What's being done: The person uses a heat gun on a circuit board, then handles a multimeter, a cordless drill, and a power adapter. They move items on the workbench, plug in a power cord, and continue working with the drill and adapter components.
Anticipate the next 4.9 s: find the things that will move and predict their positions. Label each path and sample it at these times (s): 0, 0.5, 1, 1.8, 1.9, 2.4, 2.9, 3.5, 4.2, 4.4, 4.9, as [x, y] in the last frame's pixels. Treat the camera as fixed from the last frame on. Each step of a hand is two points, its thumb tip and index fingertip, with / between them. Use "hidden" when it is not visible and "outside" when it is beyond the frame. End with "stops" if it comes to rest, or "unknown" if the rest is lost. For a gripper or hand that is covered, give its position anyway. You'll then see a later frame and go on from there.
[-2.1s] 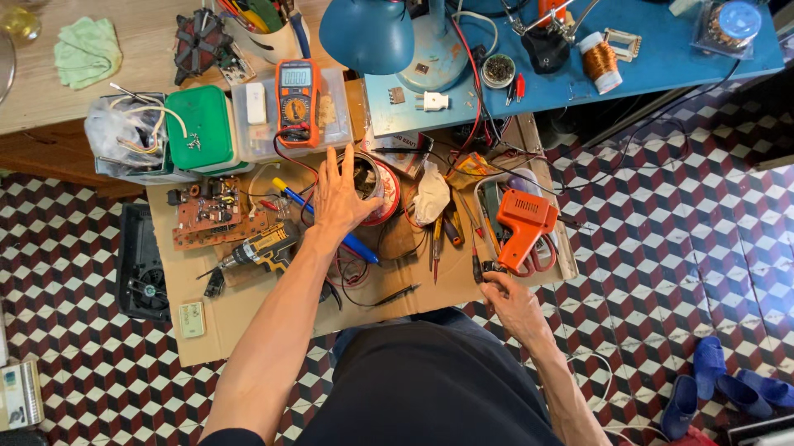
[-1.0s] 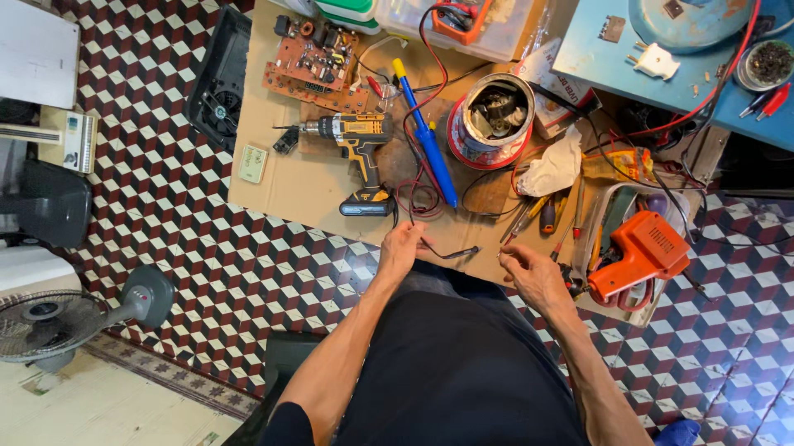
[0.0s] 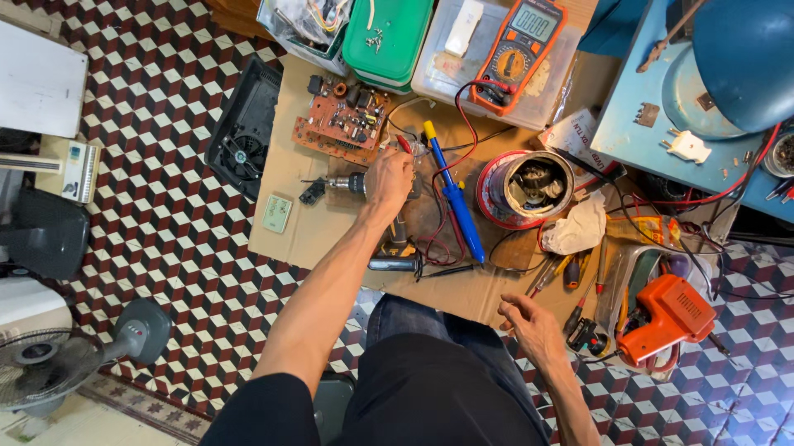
blue desoldering pump with yellow tip: [455, 196] [446, 196] [448, 223] [475, 216] stops
black multimeter test lead: [444, 149] [446, 150] [435, 108] [471, 156] [469, 159] [469, 165] [507, 145] [476, 132] [464, 145] [473, 135] [475, 136]
white and red printed box: [577, 142] [577, 142] [577, 142] [577, 142] [577, 142] [566, 155] [586, 180] [585, 180] [596, 177] stops
left hand: [410, 163]/[409, 157] [415, 161]/[412, 157] [424, 113]/[415, 112] [465, 142]/[459, 144] [461, 146]/[455, 147] [457, 173]/[451, 177] [500, 148]/[497, 151] [452, 140]/[448, 133] [443, 153]/[436, 157] [455, 139]/[450, 147] [460, 143]/[454, 146]
right hand: [505, 305]/[503, 298] [458, 241]/[471, 223] [469, 265]/[480, 247] [567, 231]/[557, 230] [588, 219]/[597, 217] [559, 186]/[616, 157] [588, 211]/[655, 157] [587, 205]/[641, 164] [589, 202]/[654, 174] [588, 206]/[662, 176] [593, 207]/[663, 174]

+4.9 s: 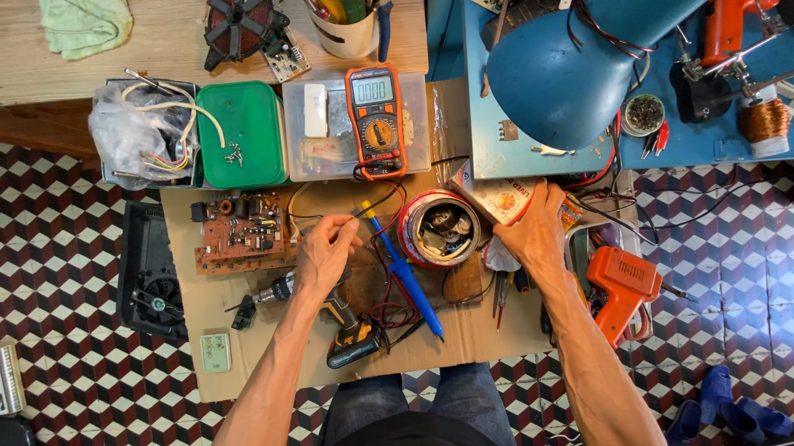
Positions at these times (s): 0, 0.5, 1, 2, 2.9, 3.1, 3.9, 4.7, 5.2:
white power plug: [555, 151] hidden hidden [556, 163] [481, 278] [446, 282] hidden [575, 362] [539, 313]
open metal can of scraps: [444, 230] [444, 230] [444, 230] [460, 231] [374, 341] [363, 332] [407, 264] [442, 245] [442, 247]
round red tin with peacock lid: [435, 228] [435, 228] [435, 228] [435, 228] [438, 219] [436, 217] [434, 225] [527, 281] [481, 252]
black multimeter test lead: [365, 212] [362, 214] [354, 217] [351, 229] stops
white and red printed box: [496, 197] [492, 195] [474, 195] [493, 186] stops
left hand: [354, 225]/[351, 225] [351, 227]/[346, 225] [343, 230]/[336, 225] [483, 261]/[449, 197] [407, 362]/[333, 337] [393, 353]/[318, 325] [421, 302]/[401, 227] [451, 281]/[439, 206] [423, 287]/[418, 260]
right hand: [500, 227]/[542, 178] [496, 224]/[531, 187] [479, 226]/[514, 187] [554, 175]/[561, 161] [470, 253]/[469, 265] [437, 260]/[435, 262] [459, 231]/[465, 226] [569, 316]/[562, 308] [511, 277]/[505, 269]

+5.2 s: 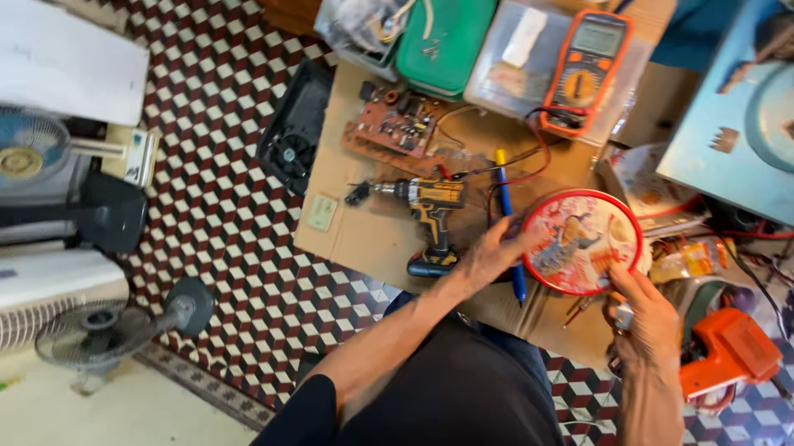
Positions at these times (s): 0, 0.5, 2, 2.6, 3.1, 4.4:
yellow and black cordless drill: [433, 204] [433, 204] [433, 204] [416, 201] [425, 192] [425, 192]
white power plug: [623, 316] [483, 292] [471, 334] [442, 301] [488, 316] [561, 218]
round red tin with peacock lid: [581, 242] [340, 271] [331, 256] stops
brown wooden block: hidden hidden [385, 185] [349, 189] [350, 226] [567, 225]
left hand: [529, 235]/[526, 215] [323, 296]/[326, 286] [357, 186]/[371, 196] [340, 198]/[345, 202] [322, 255]/[329, 231] [601, 249]/[588, 205]
right hand: [616, 269]/[610, 261] [431, 275]/[432, 267] [420, 289]/[425, 291] [390, 265]/[395, 262] [470, 284]/[467, 276] [628, 241]/[617, 215]

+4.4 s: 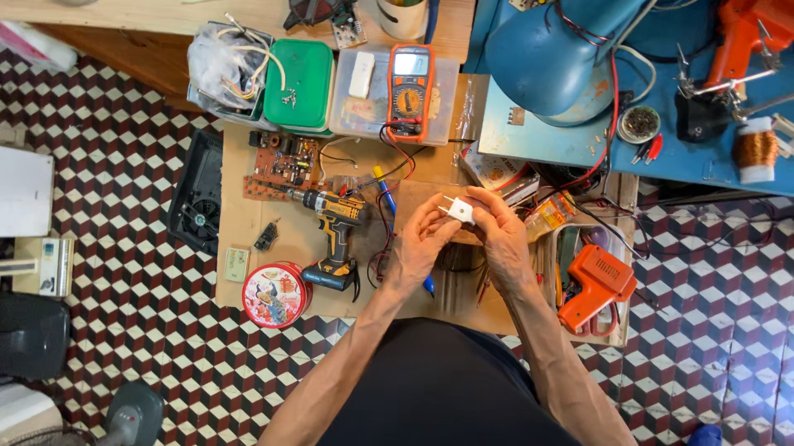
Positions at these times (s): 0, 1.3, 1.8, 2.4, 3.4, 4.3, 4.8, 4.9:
yellow and black cordless drill: [339, 218] [339, 218] [339, 218] [332, 219] [401, 245] [414, 305] [449, 297] [467, 300]
orange soldering gun: [598, 281] [598, 281] [598, 281] [598, 281] [598, 281] [598, 281] [602, 289] [620, 289]
left hand: [455, 220]/[443, 188] [457, 211]/[443, 209] [451, 214]/[438, 200] [339, 253]/[313, 244] [403, 300]/[382, 268] [409, 233]/[460, 272] [428, 237]/[483, 276] [448, 240]/[504, 276]
right hand: [479, 209]/[471, 192] [650, 287]/[656, 283] [585, 251]/[585, 246] [468, 278]/[469, 266] [369, 287]/[379, 255] [471, 375]/[478, 343] [597, 303]/[587, 301] [622, 305]/[604, 303]

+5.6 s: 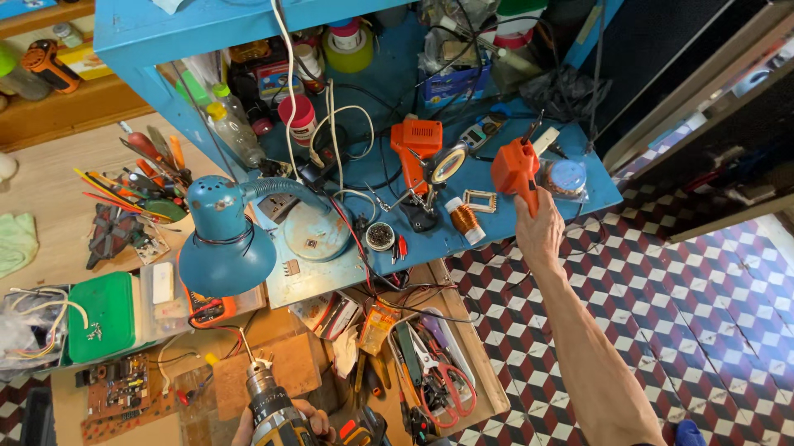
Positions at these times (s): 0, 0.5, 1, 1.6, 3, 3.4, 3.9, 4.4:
yellow and black cordless drill: [285, 427] [311, 435] [350, 394] [246, 430] [151, 404] [166, 399] [169, 399] [178, 398]
white power plug: [263, 365] [263, 365] [263, 365] [279, 355] [295, 344] [288, 348] stops
orange soldering gun: [516, 171] [498, 154] hidden hidden hidden hidden hidden hidden
left hand: [238, 392]/[297, 389] [256, 390]/[315, 379] [304, 368]/[352, 368] [235, 396]/[227, 377] [257, 366]/[252, 354] [248, 369]/[241, 356] stops
right hand: [517, 196]/[534, 187] [499, 195]/[521, 169] [360, 402]/[364, 391] [265, 442]/[290, 415] [184, 421]/[199, 381] [191, 419]/[213, 378] [192, 422]/[214, 386] [197, 422]/[221, 391]

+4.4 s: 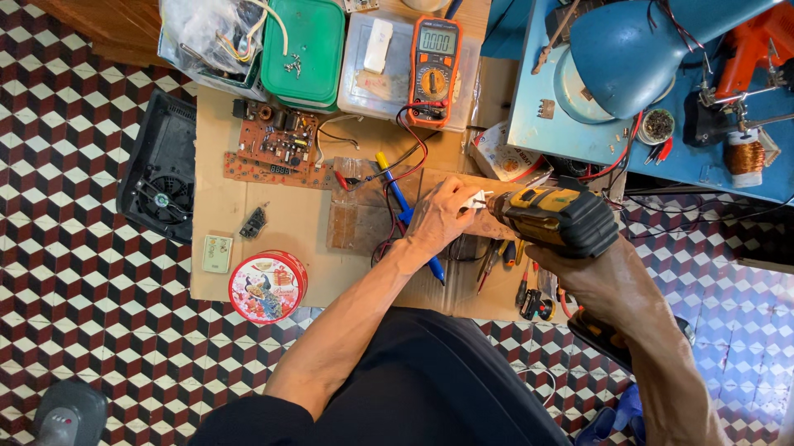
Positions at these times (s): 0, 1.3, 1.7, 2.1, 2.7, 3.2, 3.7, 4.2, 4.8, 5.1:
yellow and black cordless drill: [558, 221] [639, 321] [614, 288] [610, 284] [624, 278] stops
white power plug: [476, 201] [482, 202] [483, 199] [468, 204] [471, 204] [476, 214] [485, 216] [489, 214] [489, 213] [486, 208]
left hand: [474, 210]/[476, 192] [479, 211]/[483, 191] [477, 206]/[476, 192] [461, 197]/[464, 195] [464, 197]/[467, 194] [473, 219]/[472, 212] [486, 228]/[482, 214] [485, 226]/[485, 213] [493, 224]/[489, 203] [479, 217]/[471, 198]
right hand: [526, 247]/[533, 224] [628, 313]/[623, 302] [605, 282]/[593, 277] [598, 286]/[598, 307] [517, 230]/[511, 229] [494, 211]/[491, 203] [499, 224]/[498, 203] [502, 223]/[506, 201] [506, 211]/[501, 201] [514, 206]/[510, 197]

